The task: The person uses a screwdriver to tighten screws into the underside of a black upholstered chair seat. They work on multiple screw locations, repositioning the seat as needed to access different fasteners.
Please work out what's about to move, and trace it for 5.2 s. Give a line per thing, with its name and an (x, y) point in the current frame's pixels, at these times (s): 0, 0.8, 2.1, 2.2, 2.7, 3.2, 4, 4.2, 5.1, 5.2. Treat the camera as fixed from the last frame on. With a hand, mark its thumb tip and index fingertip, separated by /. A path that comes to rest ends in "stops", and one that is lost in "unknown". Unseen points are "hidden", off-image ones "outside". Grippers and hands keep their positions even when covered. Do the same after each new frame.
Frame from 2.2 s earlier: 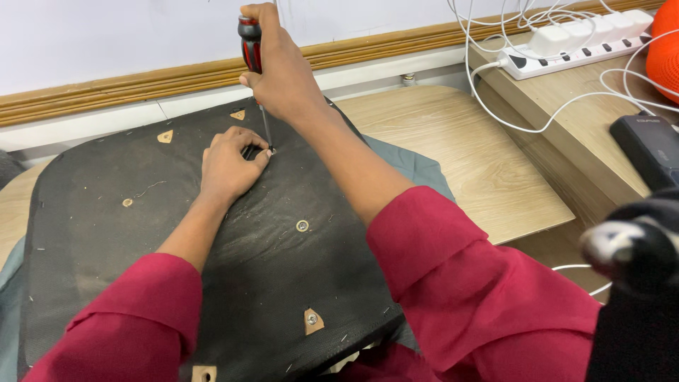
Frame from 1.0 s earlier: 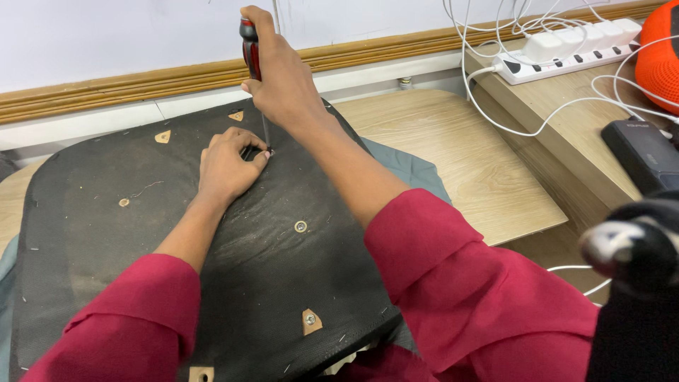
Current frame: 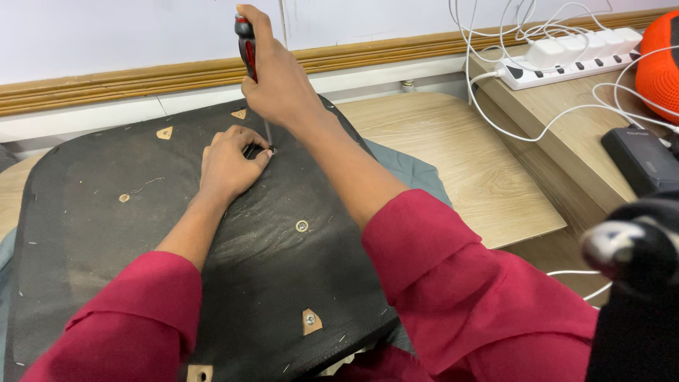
left hand: (269, 154)/(265, 150) (268, 156)/(265, 150) (251, 151)/(263, 150) stops

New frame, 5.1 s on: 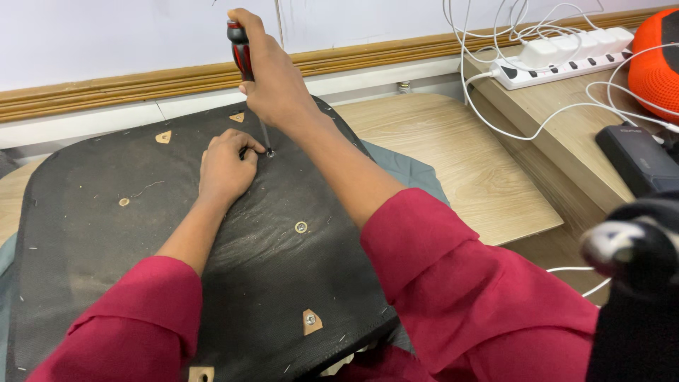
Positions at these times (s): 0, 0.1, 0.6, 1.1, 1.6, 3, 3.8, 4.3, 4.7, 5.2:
red and black screwdriver: (247, 71) (249, 70) (255, 71) (234, 75) (239, 75) (259, 71) (249, 75) stops
right hand: (245, 87)/(236, 14) (242, 85)/(240, 13) (253, 78)/(248, 7) (233, 91)/(213, 21) (237, 92)/(223, 21) (253, 84)/(254, 11) (240, 92)/(239, 21) (244, 91)/(245, 19) (245, 94)/(248, 20) (253, 92)/(244, 12)

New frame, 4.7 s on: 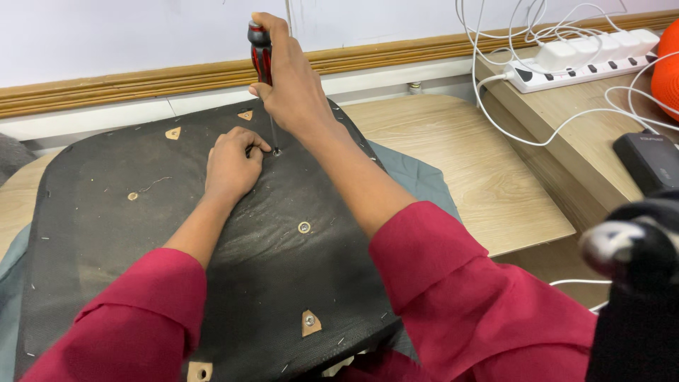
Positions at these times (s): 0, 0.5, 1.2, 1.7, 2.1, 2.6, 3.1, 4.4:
red and black screwdriver: (264, 71) (263, 72) (273, 69) (247, 73) (259, 68) (253, 67) (256, 69) (267, 71)
left hand: (255, 150)/(264, 151) (254, 151)/(263, 152) (254, 151)/(263, 152) (256, 151)/(265, 150) (271, 153)/(268, 143) (278, 154)/(268, 149) (276, 154)/(268, 149) (273, 155)/(269, 149)
right hand: (255, 90)/(260, 15) (263, 88)/(256, 7) (265, 77)/(272, 6) (242, 90)/(237, 20) (248, 69)/(260, 18) (251, 74)/(238, 12) (259, 85)/(246, 10) (263, 87)/(265, 9)

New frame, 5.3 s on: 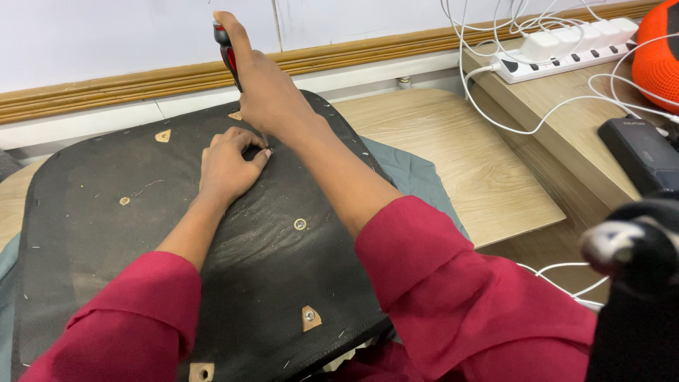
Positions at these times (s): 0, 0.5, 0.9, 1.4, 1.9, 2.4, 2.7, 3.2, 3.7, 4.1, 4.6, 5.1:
red and black screwdriver: (234, 70) (248, 71) (250, 68) (252, 70) (258, 73) (266, 69) (257, 72) (250, 71) (252, 72) (247, 74) (252, 74) (247, 71)
right hand: (250, 90)/(221, 12) (251, 90)/(239, 14) (249, 72)/(243, 11) (255, 92)/(239, 16) (254, 91)/(248, 16) (259, 85)/(263, 11) (248, 88)/(249, 19) (250, 83)/(241, 12) (256, 87)/(249, 13) (246, 91)/(236, 17) (248, 86)/(245, 16) (249, 75)/(239, 15)

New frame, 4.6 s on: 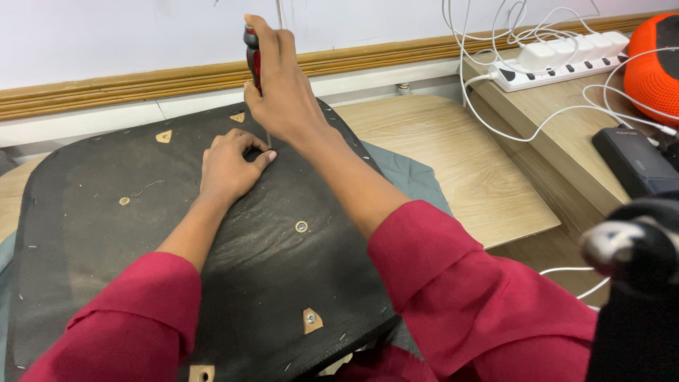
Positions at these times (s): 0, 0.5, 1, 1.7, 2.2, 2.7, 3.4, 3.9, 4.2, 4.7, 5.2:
right hand: (252, 85)/(252, 16) (253, 75)/(246, 15) (254, 78)/(237, 13) (256, 66)/(248, 11) (248, 82)/(240, 17) (253, 91)/(236, 22) (256, 92)/(248, 14) (252, 93)/(236, 18) (255, 94)/(240, 16) (255, 96)/(239, 17) (248, 99)/(240, 19)

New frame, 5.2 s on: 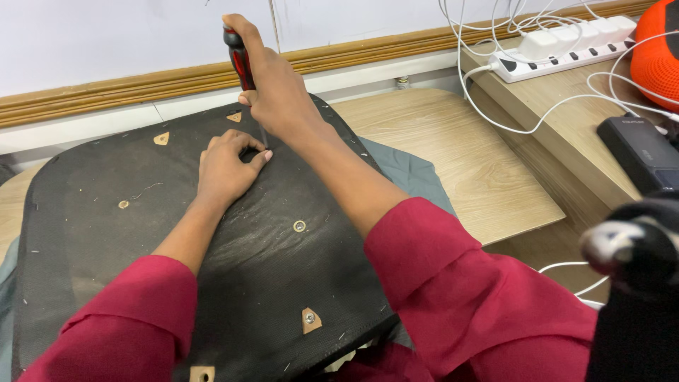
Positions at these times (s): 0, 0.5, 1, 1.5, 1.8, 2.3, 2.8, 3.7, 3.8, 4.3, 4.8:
red and black screwdriver: (244, 72) (247, 73) (262, 71) (258, 72) (252, 70) (232, 76) (304, 94) (309, 145) (316, 143) (346, 143) (357, 142)
right hand: (243, 99)/(231, 18) (242, 96)/(233, 15) (258, 94)/(256, 13) (250, 93)/(257, 14) (247, 94)/(249, 17) (233, 101)/(218, 25) (297, 93)/(312, 33) (297, 134)/(313, 99) (309, 128)/(328, 99) (357, 115)/(365, 105) (369, 107)/(360, 113)

